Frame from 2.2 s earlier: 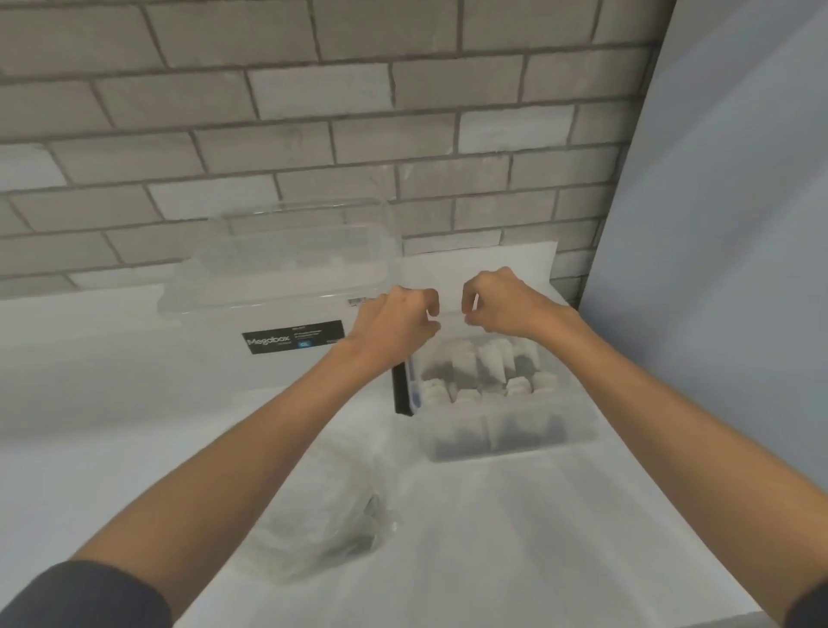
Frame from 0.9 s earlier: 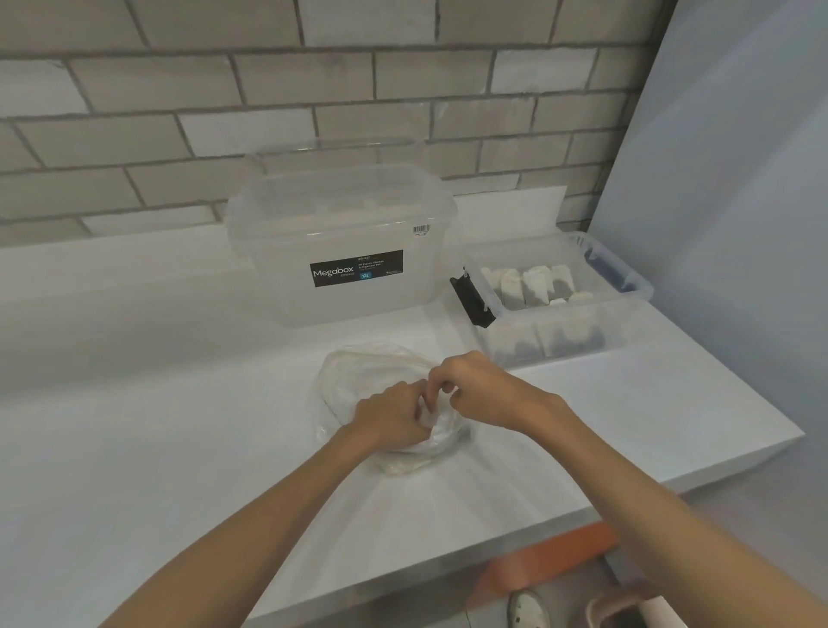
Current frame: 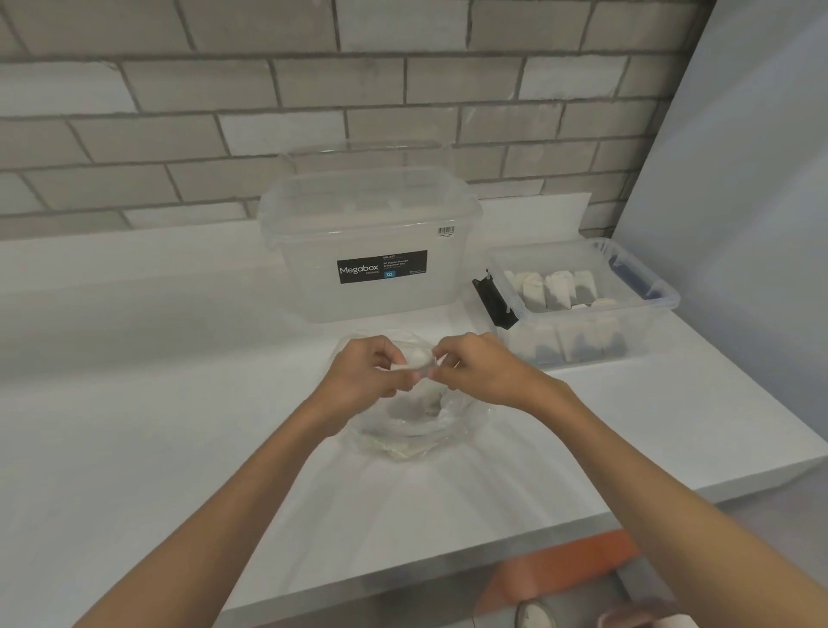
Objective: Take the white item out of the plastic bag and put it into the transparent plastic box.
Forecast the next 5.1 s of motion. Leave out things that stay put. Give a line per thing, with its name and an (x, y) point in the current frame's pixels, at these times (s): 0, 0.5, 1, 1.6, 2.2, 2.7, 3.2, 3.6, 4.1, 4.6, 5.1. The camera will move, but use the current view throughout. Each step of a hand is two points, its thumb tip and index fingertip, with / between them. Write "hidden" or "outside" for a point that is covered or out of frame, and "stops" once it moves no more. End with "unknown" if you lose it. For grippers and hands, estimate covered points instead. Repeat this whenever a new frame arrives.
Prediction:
white tea bag: (411, 363) (385, 371) (367, 367) (412, 328) (490, 273) (531, 240) (553, 250) (536, 278) (522, 297) (517, 296) (516, 294)
white tea bag: hidden hidden hidden (421, 329) (509, 269) (588, 233) (592, 282) (585, 288) (581, 292) (580, 290) (583, 285)
left hand: (421, 379)/(404, 370) (397, 393)/(386, 383) (380, 372)/(372, 361) (418, 333)/(419, 337) (501, 269)/(489, 273) (545, 229)/(545, 228) (556, 236)/(558, 227) (541, 258)/(537, 262) (517, 274)/(519, 271) (500, 259)/(513, 260) (501, 258)/(513, 262)
right hand: (428, 369)/(429, 365) (431, 400)/(421, 383) (427, 378)/(426, 386) (433, 353)/(434, 341) (504, 248)/(499, 233) (586, 212)/(585, 207) (593, 258)/(585, 262) (594, 255)/(579, 261) (591, 259)/(575, 267) (592, 259)/(575, 266) (594, 250)/(579, 254)

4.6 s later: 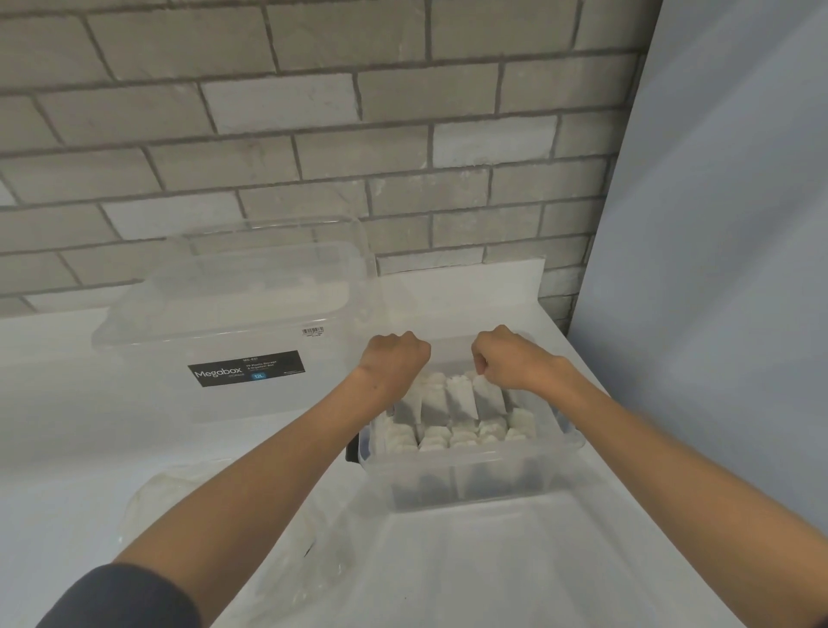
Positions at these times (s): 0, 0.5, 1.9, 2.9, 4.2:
clear plastic bag: (272, 550) (272, 550) (272, 550) (272, 550) (231, 535)
white tea bag: (408, 404) (403, 403) (425, 409) hidden hidden
left hand: (386, 360)/(408, 357) (386, 358)/(403, 361) (416, 371)/(422, 364) (219, 445)/(208, 457) (189, 625)/(185, 570)
right hand: (500, 359)/(486, 364) (503, 349)/(490, 351) (463, 383)/(455, 374) (223, 454)/(222, 462) (210, 601)/(218, 591)

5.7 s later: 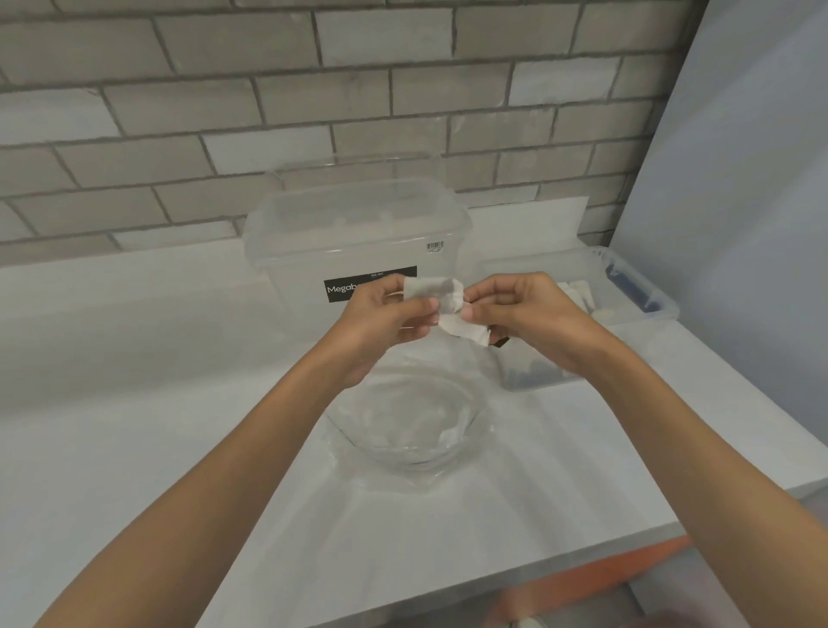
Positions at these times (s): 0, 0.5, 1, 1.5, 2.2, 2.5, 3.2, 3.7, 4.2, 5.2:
small transparent box with black latches: (578, 324) (578, 324) (578, 324) (578, 324) (578, 324) (578, 324) (578, 324) (578, 324) (567, 304) (524, 243)
white tea bag: (432, 294) (530, 266) (587, 260) (585, 296) hidden hidden hidden hidden hidden hidden
white tea bag: (466, 329) (557, 277) (637, 252) (644, 256) (631, 245) (609, 267) (565, 310) (584, 300) (586, 289) hidden
left hand: (438, 305)/(437, 295) (537, 249)/(526, 245) (597, 240)/(597, 234) (577, 281)/(587, 280) (626, 246)/(614, 246) (598, 272)/(586, 270) (548, 276)/(549, 270) (598, 310)/(590, 302) (581, 325)/(580, 319) (526, 250)/(523, 243)
right hand: (461, 313)/(460, 306) (544, 256)/(542, 258) (631, 242)/(626, 234) (650, 255)/(635, 245) (629, 231)/(615, 220) (603, 253)/(599, 251) (561, 295)/(554, 295) (583, 274)/(579, 279) (604, 317)/(593, 314) (573, 235)/(570, 241)

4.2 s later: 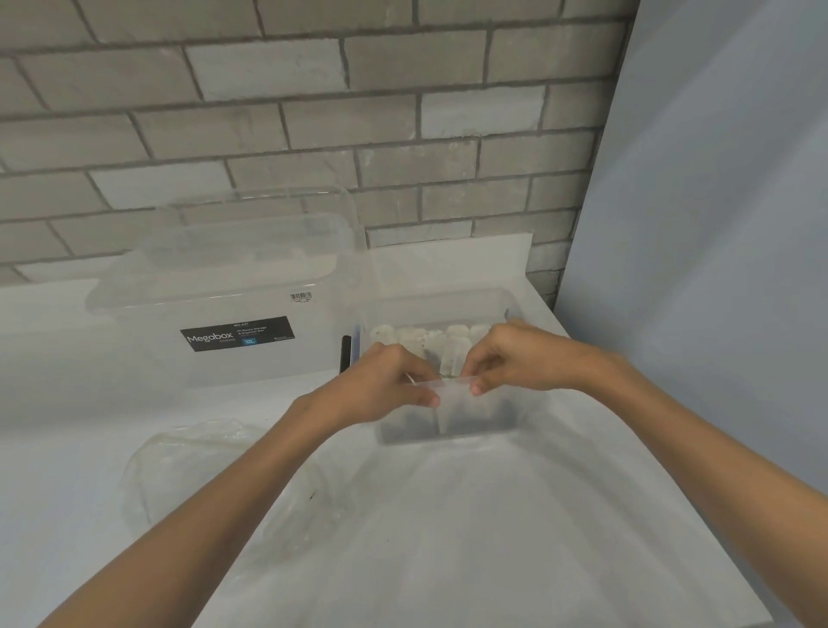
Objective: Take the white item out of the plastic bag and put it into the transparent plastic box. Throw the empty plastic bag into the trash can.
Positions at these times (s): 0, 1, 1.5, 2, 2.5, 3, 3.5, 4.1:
clear plastic bag: (226, 492) (226, 492) (226, 492) (226, 492) (142, 535) (86, 614) outside outside
small transparent box with black latches: (442, 369) (436, 288) stops
left hand: (440, 400)/(444, 391) (431, 296)/(433, 288) (428, 293)/(428, 282) (341, 347)/(350, 325) (132, 552)/(155, 473) outside/(197, 479) outside/(247, 575) outside
right hand: (469, 391)/(461, 385) (478, 282)/(467, 291) (476, 275)/(460, 283) (386, 340)/(367, 323) (247, 564)/(250, 448) (215, 536)/(202, 505) outside/(158, 570) outside

